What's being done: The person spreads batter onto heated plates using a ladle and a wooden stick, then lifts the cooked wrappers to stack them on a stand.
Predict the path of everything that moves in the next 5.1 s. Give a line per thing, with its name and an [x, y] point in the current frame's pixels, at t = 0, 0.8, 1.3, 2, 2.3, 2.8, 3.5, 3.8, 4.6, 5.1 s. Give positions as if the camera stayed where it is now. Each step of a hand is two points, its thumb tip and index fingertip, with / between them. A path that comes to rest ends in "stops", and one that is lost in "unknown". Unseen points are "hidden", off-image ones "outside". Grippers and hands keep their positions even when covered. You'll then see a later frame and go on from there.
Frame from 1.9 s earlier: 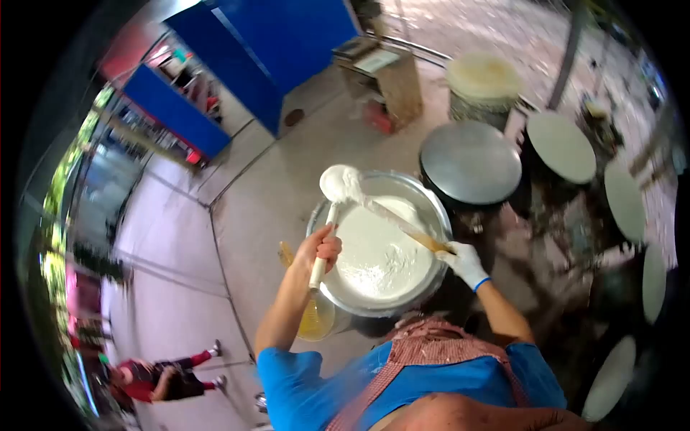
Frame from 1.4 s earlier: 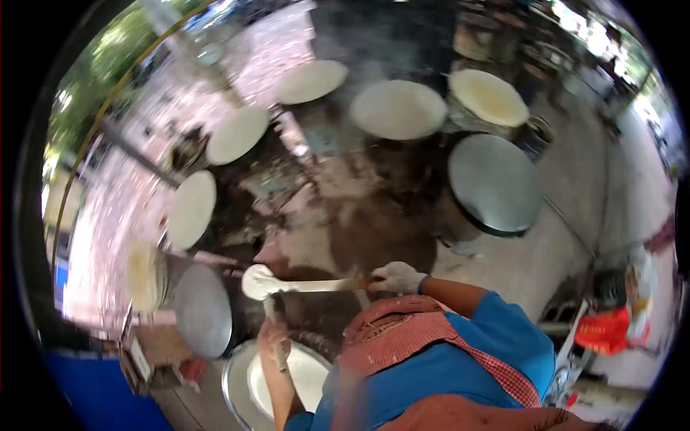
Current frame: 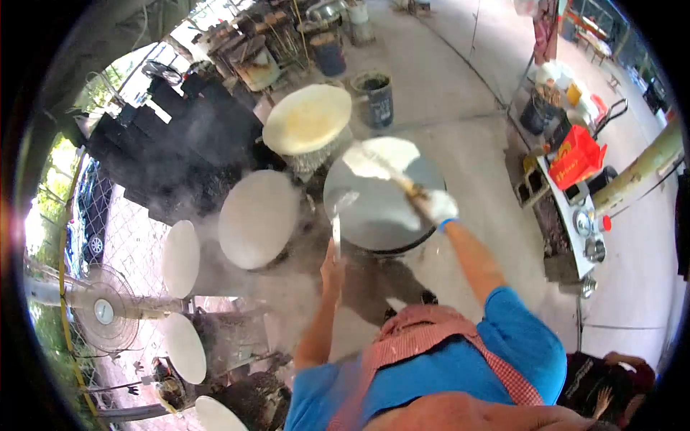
metal ladle with pale handle: [336, 224] [333, 260] [340, 299] [341, 325] [344, 332] [345, 341] [312, 350] [310, 355] [326, 339] [339, 319]
flat wooden spreading stick: [392, 172] [411, 162] [388, 190] [369, 179] [377, 170] [356, 193] [379, 262] [394, 251] [401, 242] [430, 240]
left hand: [344, 260]/[331, 243] [345, 293]/[330, 276] [362, 320]/[348, 310] [365, 341]/[356, 338] [369, 345]/[358, 340] [372, 354]/[357, 347] [329, 375]/[318, 363] [323, 378]/[324, 373] [335, 369]/[339, 374] [350, 345]/[354, 356]
right hand: [416, 202]/[423, 198] [430, 199]/[427, 195] [424, 201]/[423, 205] [414, 178]/[415, 180] [407, 170]/[407, 172] [401, 174]/[399, 175] [407, 288]/[409, 278] [413, 286]/[414, 280] [417, 265]/[424, 262] [450, 255]/[449, 249]

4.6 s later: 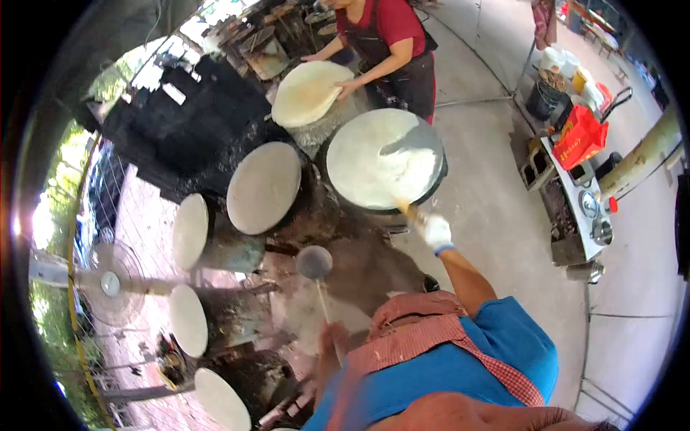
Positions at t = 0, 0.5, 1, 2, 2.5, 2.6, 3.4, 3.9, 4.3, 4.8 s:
metal ladle with pale handle: [322, 293] [336, 271] [338, 285] [334, 200] [335, 225] [338, 235] outside [441, 416] outside outside
flat wooden spreading stick: [399, 199] [428, 196] [410, 176] [423, 173] [381, 188] [361, 197] [330, 430] [400, 430] outside outside
left hand: [331, 326]/[335, 332] [346, 299]/[350, 310] [340, 311]/[345, 321] [345, 213]/[341, 219] [344, 238]/[347, 237] [341, 250]/[346, 246] outside [439, 415]/[441, 412] outside outside
right hand: [415, 221]/[423, 220] [447, 211]/[447, 206] [425, 184]/[427, 183] [454, 195]/[453, 188] [424, 231]/[424, 217] [411, 237]/[414, 223] [317, 394]/[311, 393] [380, 424]/[370, 423] outside outside

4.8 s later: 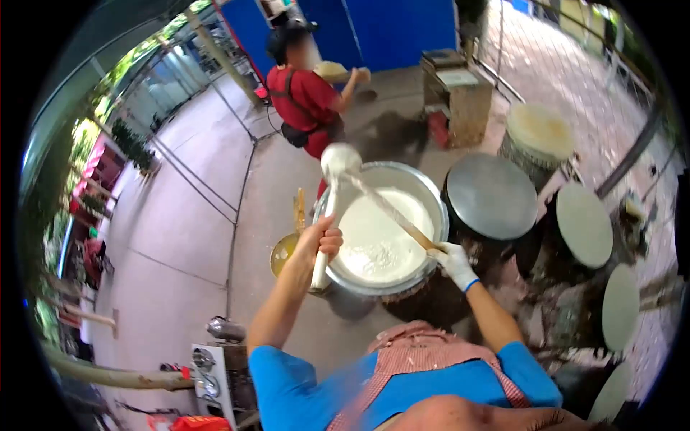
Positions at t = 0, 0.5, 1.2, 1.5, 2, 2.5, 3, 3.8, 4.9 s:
metal ladle with pale handle: [332, 201] [433, 234] [491, 176] [490, 143] [438, 216] [438, 218] [430, 249] [420, 270] [403, 292]
flat wooden spreading stick: [396, 215] [473, 261] [538, 202] [528, 191] [516, 186] [503, 188] [523, 171] [496, 175] [530, 236]
left hand: [328, 214]/[334, 217] [428, 234]/[432, 238] [485, 191]/[485, 174] [488, 169]/[484, 148] [433, 242]/[428, 223] [432, 248]/[430, 226] [437, 280]/[425, 261] [436, 301]/[423, 285] [419, 319]/[406, 305]
right hand: [429, 252]/[430, 249] [498, 296]/[502, 295] [549, 238]/[549, 231] [536, 220]/[538, 220] [517, 216]/[518, 214] [519, 221]/[518, 216] [538, 194]/[535, 198] [526, 193]/[521, 194] [568, 243]/[562, 242]

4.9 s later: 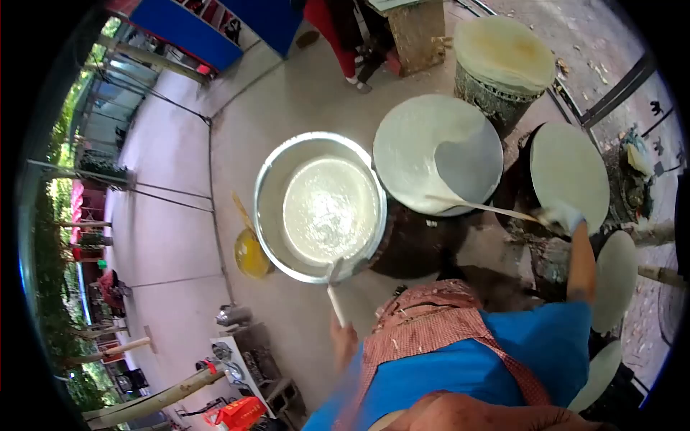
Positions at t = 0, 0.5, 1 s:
metal ladle with pale handle: [333, 295] [310, 305] [309, 305]
flat wooden spreading stick: [488, 209] [441, 232] [474, 210]
left hand: [351, 323]/[339, 308] [320, 328]/[311, 312] [318, 337]/[316, 318]
right hand: [542, 223]/[535, 217] [452, 277]/[458, 267] [474, 255]/[481, 249]

